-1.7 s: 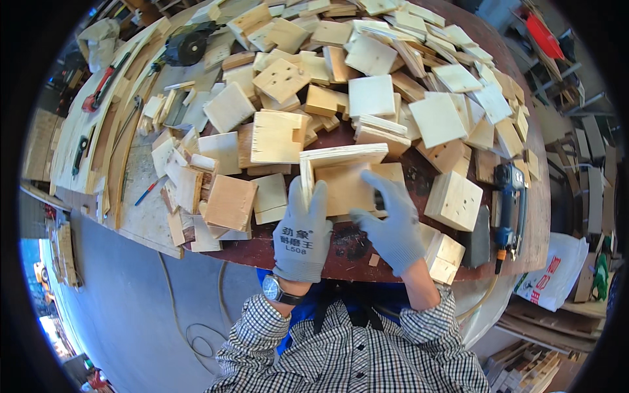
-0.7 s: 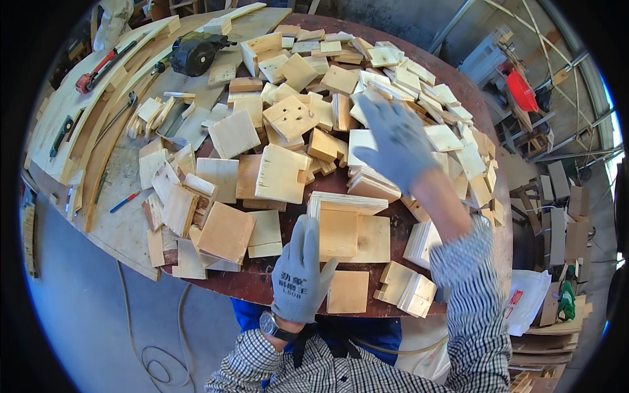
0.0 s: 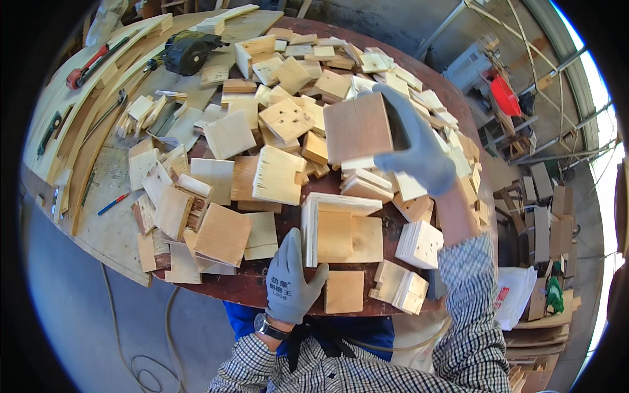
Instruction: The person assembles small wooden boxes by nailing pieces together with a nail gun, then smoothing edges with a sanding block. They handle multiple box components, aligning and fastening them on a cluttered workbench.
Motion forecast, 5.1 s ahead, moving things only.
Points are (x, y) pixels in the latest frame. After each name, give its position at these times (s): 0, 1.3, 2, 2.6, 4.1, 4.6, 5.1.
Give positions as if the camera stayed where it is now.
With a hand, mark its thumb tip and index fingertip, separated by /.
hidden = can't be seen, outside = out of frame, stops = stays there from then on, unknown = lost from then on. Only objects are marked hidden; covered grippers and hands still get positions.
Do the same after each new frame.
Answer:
brown plywood square: (358, 127) (329, 229) (317, 225) (314, 241) hidden hidden hidden
pale plywood square: (370, 180) (370, 180) (370, 180) (370, 180) (327, 243) (313, 237) (311, 235)
left hand: (322, 267)/(295, 231) (317, 261)/(296, 223) (303, 256)/(280, 218) (298, 269)/(282, 233) (307, 269)/(292, 235) (315, 272)/(279, 234) (301, 265)/(262, 229)
right hand: (373, 164)/(377, 92) (331, 254)/(356, 241) (332, 253)/(340, 235) (387, 212)/(394, 186) (342, 276)/(340, 257) (334, 272)/(365, 239) (325, 269)/(342, 246)

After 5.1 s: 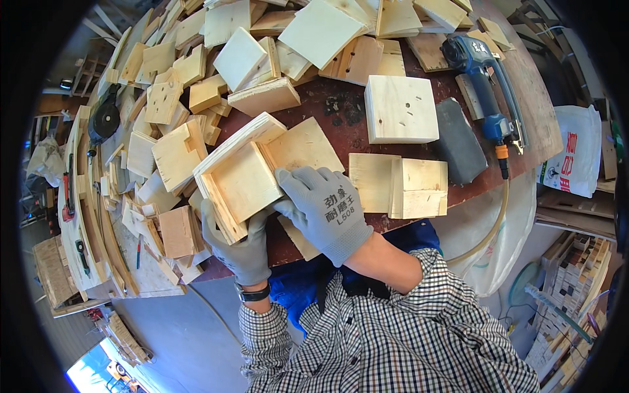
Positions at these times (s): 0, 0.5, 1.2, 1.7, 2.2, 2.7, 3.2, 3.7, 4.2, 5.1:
tan plywood square: (300, 239) (300, 239) (300, 239) (309, 219) (245, 185) (240, 182) (238, 185) (238, 183) (258, 163) (258, 163)
thick nailed plywood block: (401, 109) (401, 109) (401, 109) (401, 109) (401, 109) (401, 109) (401, 109) (401, 109) (401, 109) (358, 130)
left hand: (265, 212)/(205, 206) (274, 208)/(215, 196) (274, 203)/(213, 195) (277, 203)/(213, 192) (276, 202)/(216, 194) (272, 204)/(214, 197) (266, 206)/(209, 201) (264, 206)/(214, 202) (273, 208)/(215, 198) (289, 195)/(233, 179)
right hand: (282, 207)/(283, 173) (289, 185)/(279, 155) (303, 180)/(290, 146) (340, 240)/(311, 209) (283, 207)/(259, 176) (273, 210)/(261, 152) (275, 216)/(310, 121) (267, 212)/(257, 148) (392, 151)/(409, 65) (379, 163)/(349, 69)

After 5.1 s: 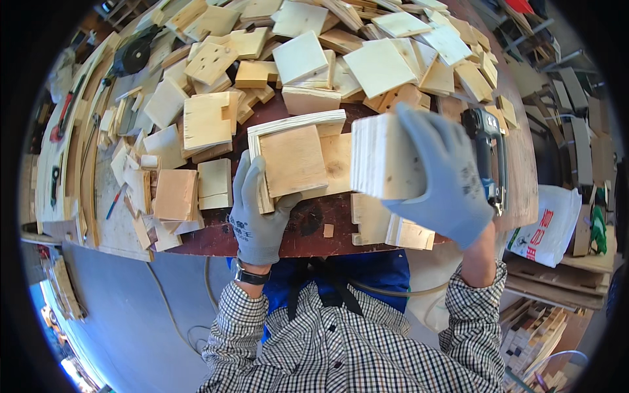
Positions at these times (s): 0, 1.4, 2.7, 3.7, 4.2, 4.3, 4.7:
thick nailed plywood block: (389, 157) (355, 152) (340, 152) (401, 141) (415, 147) stops
left hand: (300, 195)/(256, 162) (312, 202)/(324, 169) (302, 198)/(325, 167) (276, 193)/(281, 133) (270, 188)/(274, 135) (268, 188)/(271, 137) (264, 182)/(266, 139)
right hand: (393, 190)/(404, 108) (383, 245)/(385, 201) (345, 180)/(348, 113) (400, 163)/(408, 107) (335, 191)/(343, 179) (317, 192)/(327, 179) (307, 185)/(318, 173)

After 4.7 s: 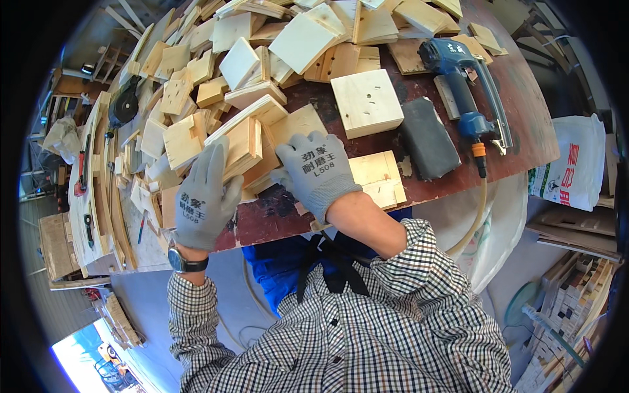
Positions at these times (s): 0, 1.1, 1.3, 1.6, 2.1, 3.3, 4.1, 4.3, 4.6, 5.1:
tan plywood square: (239, 147) (231, 240) (234, 247) (226, 234) (195, 217) (203, 193) stops
pale plywood square: (255, 145) (248, 234) (251, 241) (242, 226) (209, 209) hidden hidden hidden hidden hidden
left hand: (234, 179)/(220, 143) (247, 259)/(220, 244) (246, 264)/(221, 249) (238, 252)/(214, 239) (214, 238)/(184, 224) (257, 190)/(252, 166) (264, 188)/(256, 160) (269, 182)/(261, 158) (273, 179)/(264, 158) (273, 177)/(264, 154)
right hand: (278, 171)/(287, 157) (292, 175)/(294, 147) (288, 173)/(296, 140) (279, 172)/(289, 127) (269, 167)/(284, 130) (286, 177)/(284, 141) (282, 172)/(287, 142) (277, 166)/(288, 135) (282, 173)/(289, 131) (453, 87)/(483, 65)

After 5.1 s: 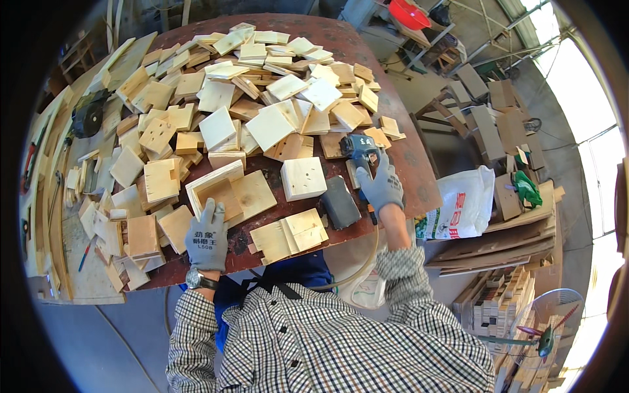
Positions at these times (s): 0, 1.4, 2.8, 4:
blue pneumatic nail gun: (367, 165) (266, 177) (270, 180) (244, 202)
left hand: (222, 225)/(219, 205) (227, 219)/(221, 206) (229, 212)/(218, 202) (224, 225)/(195, 206)
right hand: (358, 169)/(381, 152) (253, 201)/(262, 198) (260, 197)/(266, 191) (243, 227)/(247, 215)

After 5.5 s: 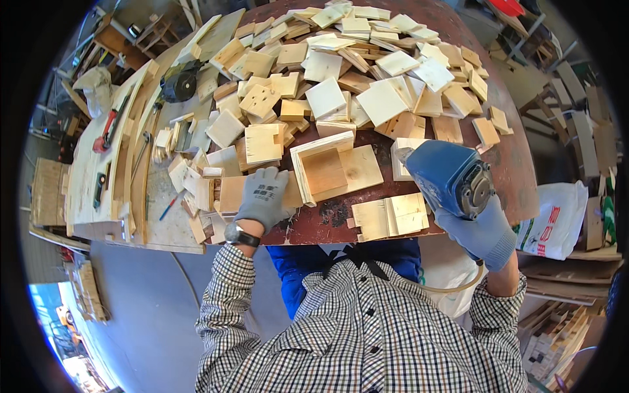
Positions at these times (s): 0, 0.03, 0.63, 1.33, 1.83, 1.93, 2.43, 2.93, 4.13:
tan plywood square: (285, 191) (284, 191) (327, 170) stops
left hand: (291, 210)/(284, 177) (290, 211)/(282, 179) (333, 189)/(324, 157) (325, 196)/(322, 174) (328, 194)/(319, 173) (329, 193)/(323, 177) (308, 174)/(299, 174) (334, 198)/(325, 173) (341, 190)/(352, 174)

